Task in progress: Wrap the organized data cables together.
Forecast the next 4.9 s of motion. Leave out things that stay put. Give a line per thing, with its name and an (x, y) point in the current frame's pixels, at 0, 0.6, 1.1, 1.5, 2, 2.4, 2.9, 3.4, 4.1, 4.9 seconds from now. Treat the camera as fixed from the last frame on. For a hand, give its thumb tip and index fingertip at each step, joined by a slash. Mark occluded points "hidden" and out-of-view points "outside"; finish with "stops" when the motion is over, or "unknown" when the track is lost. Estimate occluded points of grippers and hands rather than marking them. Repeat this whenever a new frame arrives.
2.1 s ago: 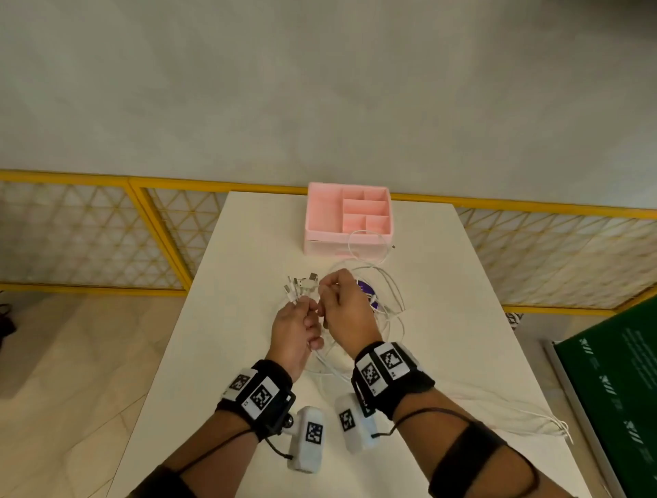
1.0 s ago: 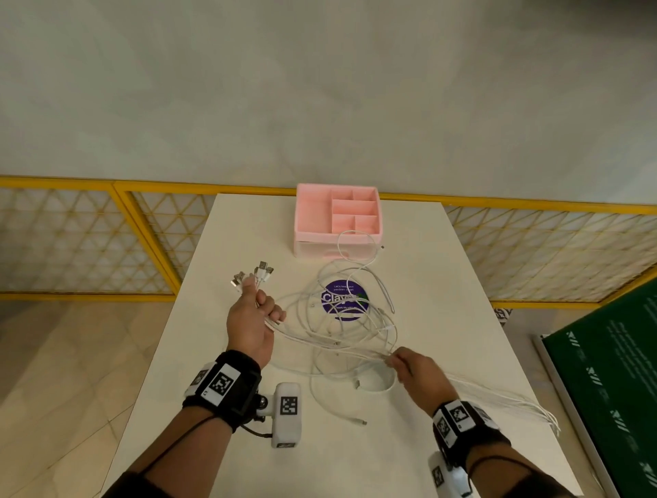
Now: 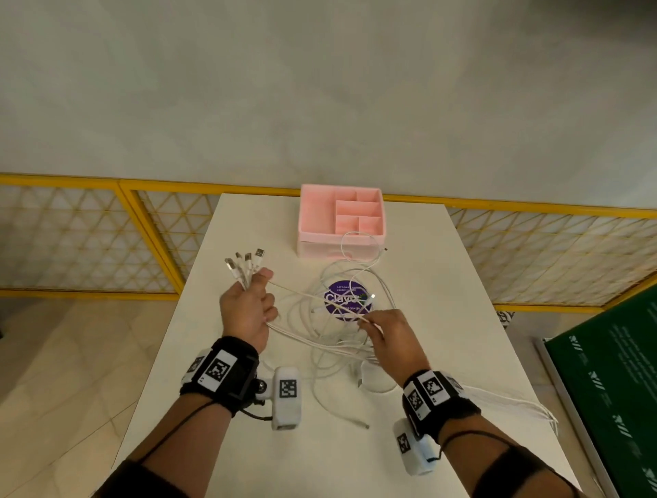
bundle of white data cables: (334, 349) (331, 371) (331, 371) (342, 380) (341, 384) (367, 384) (376, 384) (329, 339) (375, 337) (387, 364)
loose tangled white data cables: (344, 308) (344, 281) (340, 307) (346, 298) (348, 312) (343, 321) (350, 320) stops
left hand: (264, 277)/(270, 276) (274, 294)/(276, 297) (275, 296)/(277, 297) (284, 300)/(285, 303) (299, 301)/(295, 304) (265, 293)/(272, 303) (284, 275)/(290, 297) (255, 265)/(267, 287) (263, 275)/(274, 296) (246, 311)/(257, 324)
right hand: (363, 323)/(358, 323) (382, 228)/(380, 225) (385, 304)/(376, 302) (381, 254)/(363, 263) (379, 281)/(365, 278) (511, 264)/(513, 256) (446, 306)/(452, 296) (330, 345)/(353, 358) (469, 339)/(479, 351) (532, 367)/(542, 395)

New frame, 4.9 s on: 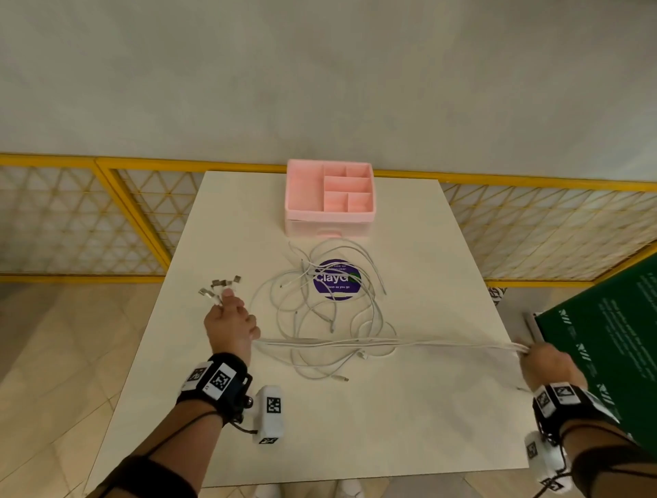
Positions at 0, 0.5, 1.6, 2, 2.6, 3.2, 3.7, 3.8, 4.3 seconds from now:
bundle of white data cables: (375, 342) (370, 370) (319, 366) (320, 345) (349, 376) (358, 375) (360, 370) (365, 369) (343, 354)
loose tangled white data cables: (328, 303) (328, 303) (328, 303) (328, 303) (328, 303) (330, 299) (335, 297) (341, 298) (323, 280)
left hand: (229, 292)/(241, 305) (265, 299)/(272, 315) (304, 289)/(303, 305) (311, 299)/(313, 304) (298, 298)/(299, 313) (301, 299)/(304, 311) (303, 292)/(304, 307) (306, 289)/(306, 305) (302, 283)/(311, 302)
right hand: (520, 342)/(529, 369) (488, 404)/(511, 370) (322, 376)/(332, 383) (314, 352)/(322, 364) (360, 342)/(367, 371) (399, 345)/(410, 344) (409, 299)/(409, 306) (404, 280)/(400, 287) (329, 299)/(321, 288)

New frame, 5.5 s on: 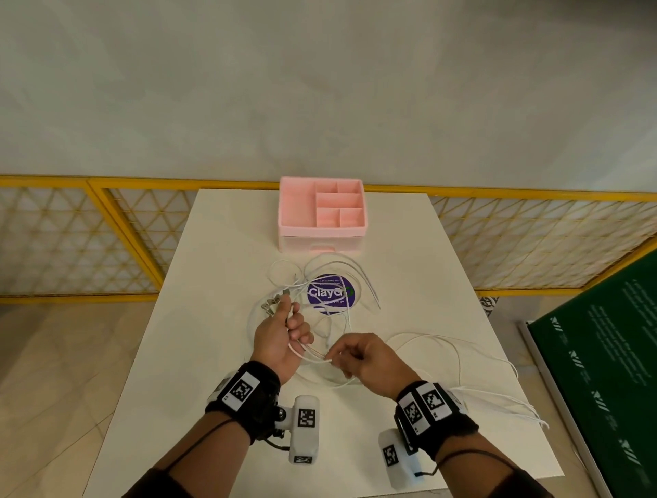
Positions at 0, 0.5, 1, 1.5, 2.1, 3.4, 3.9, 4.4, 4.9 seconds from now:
bundle of white data cables: (320, 360) (330, 362) (358, 389) (344, 380) (347, 393) (342, 384) (341, 389) (371, 392) (357, 402)
loose tangled white data cables: (323, 306) (323, 306) (337, 309) (324, 295) (327, 298) (327, 298) (306, 307) (332, 316) (348, 315)
left hand: (286, 296)/(299, 307) (284, 289)/(293, 308) (268, 293)/(274, 314) (293, 296)/(301, 307) (305, 321)/(303, 326) (306, 313)/(299, 312) (294, 317)/(294, 319) (285, 318)/(282, 317) (337, 331)/(335, 321)
right hand: (337, 358)/(328, 361) (338, 355)/(345, 362) (411, 305)/(399, 301) (320, 321)/(313, 316) (344, 220)/(337, 218) (334, 297)/(319, 315) (332, 252)/(327, 251) (520, 279)/(512, 277) (358, 292)/(352, 288)

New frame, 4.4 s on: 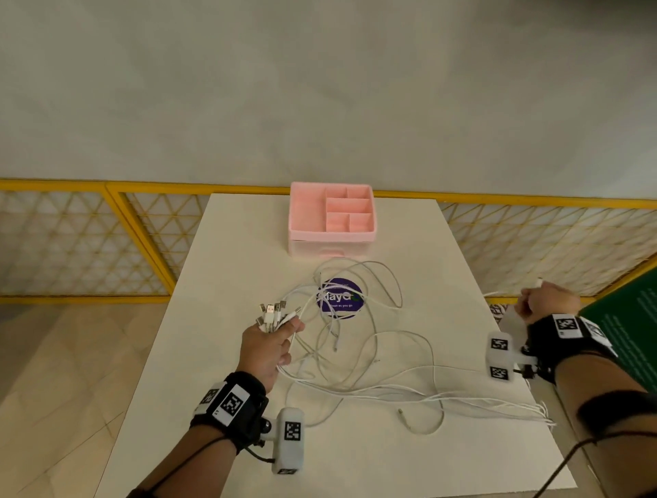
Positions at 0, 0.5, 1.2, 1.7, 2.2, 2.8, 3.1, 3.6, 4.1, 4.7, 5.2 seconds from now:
bundle of white data cables: (380, 396) (366, 405) (380, 384) (341, 341) (360, 343) (408, 337) (389, 369) (364, 398) (305, 393) (342, 406) (339, 377)
loose tangled white data cables: (344, 318) (362, 316) (359, 312) (359, 312) (359, 312) (359, 312) (359, 312) (359, 312) (359, 312) (320, 308) (306, 296)
left hand: (295, 321)/(293, 320) (347, 335)/(344, 324) (295, 299)/(301, 307) (315, 267)/(321, 280) (263, 277)/(269, 282) (274, 292)/(281, 300) (290, 293)/(296, 304) (289, 319)/(291, 334) (271, 332)/(273, 348) (277, 325)/(276, 340) (286, 301)/(281, 317)
right hand: (531, 285)/(523, 284) (368, 296)/(362, 292) (495, 289)/(490, 295) (313, 336)/(323, 338) (424, 359)/(443, 376) (551, 318)/(557, 343) (514, 377)/(528, 400) (385, 397)/(384, 337) (300, 398)/(317, 408) (336, 349)/(334, 354) (325, 283)/(326, 277)

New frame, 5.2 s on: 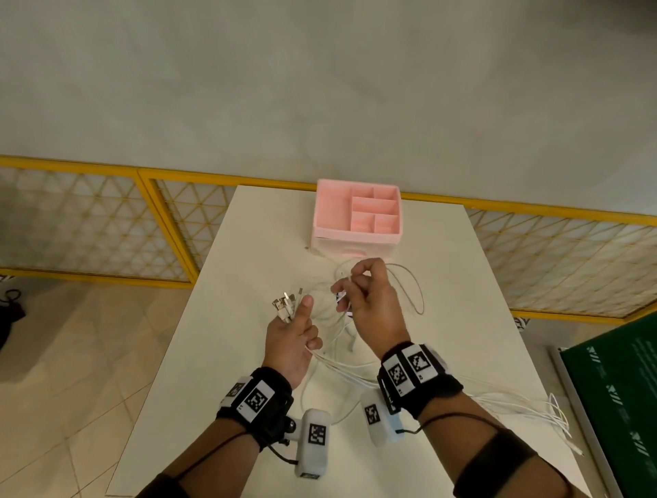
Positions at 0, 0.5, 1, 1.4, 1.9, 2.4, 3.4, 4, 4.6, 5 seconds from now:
bundle of white data cables: (359, 380) (346, 370) (369, 371) (345, 373) (345, 385) (356, 416) (377, 388) (385, 382) (332, 345) (373, 356)
loose tangled white data cables: (344, 298) (361, 300) (359, 303) (352, 302) (357, 296) (342, 290) (363, 302) stops
left hand: (310, 298)/(305, 314) (316, 298)/(312, 310) (288, 289)/(294, 300) (319, 297)/(315, 310) (332, 314)/(332, 316) (322, 353)/(323, 354) (296, 323)/(293, 324) (307, 299)/(309, 303) (306, 269)/(303, 298) (269, 262)/(274, 284)
right hand: (352, 284)/(353, 278) (326, 329)/(325, 324) (366, 339)/(366, 340) (345, 282)/(351, 271) (351, 292)/(339, 305) (381, 204)/(366, 206) (464, 199)/(448, 197) (530, 251)/(522, 256) (313, 357)/(318, 348) (409, 379)/(432, 398)

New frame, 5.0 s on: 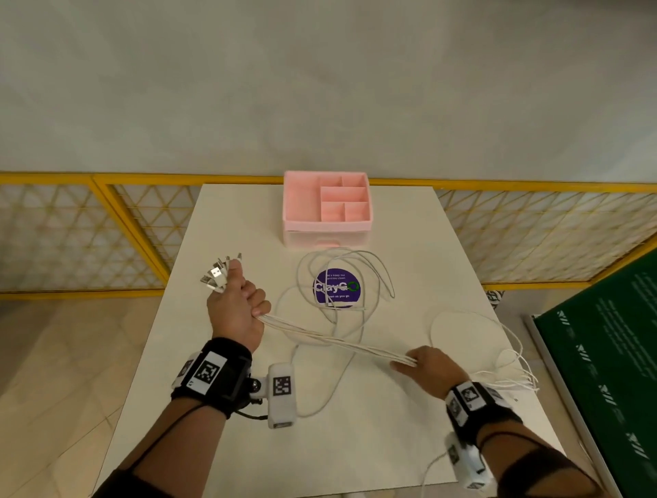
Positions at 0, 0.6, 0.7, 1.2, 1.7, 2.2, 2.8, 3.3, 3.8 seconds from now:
bundle of white data cables: (349, 344) (401, 323) (395, 336) (369, 359) (328, 369) (338, 389) (342, 379) (301, 359) (336, 364)
left hand: (234, 261)/(241, 283) (264, 285)/(269, 306) (268, 290)/(274, 311) (266, 292)/(272, 312) (247, 293)/(258, 311) (265, 315)/(265, 339) (269, 304)/(271, 329) (267, 300)/(284, 313) (263, 292)/(271, 311)
right hand: (389, 363)/(412, 378) (536, 297)/(554, 309) (529, 324)/(541, 334) (435, 383)/(444, 338) (319, 373)/(340, 387) (326, 364)/(331, 365) (330, 323)/(331, 330) (312, 363)/(309, 367) (346, 343)/(356, 360)

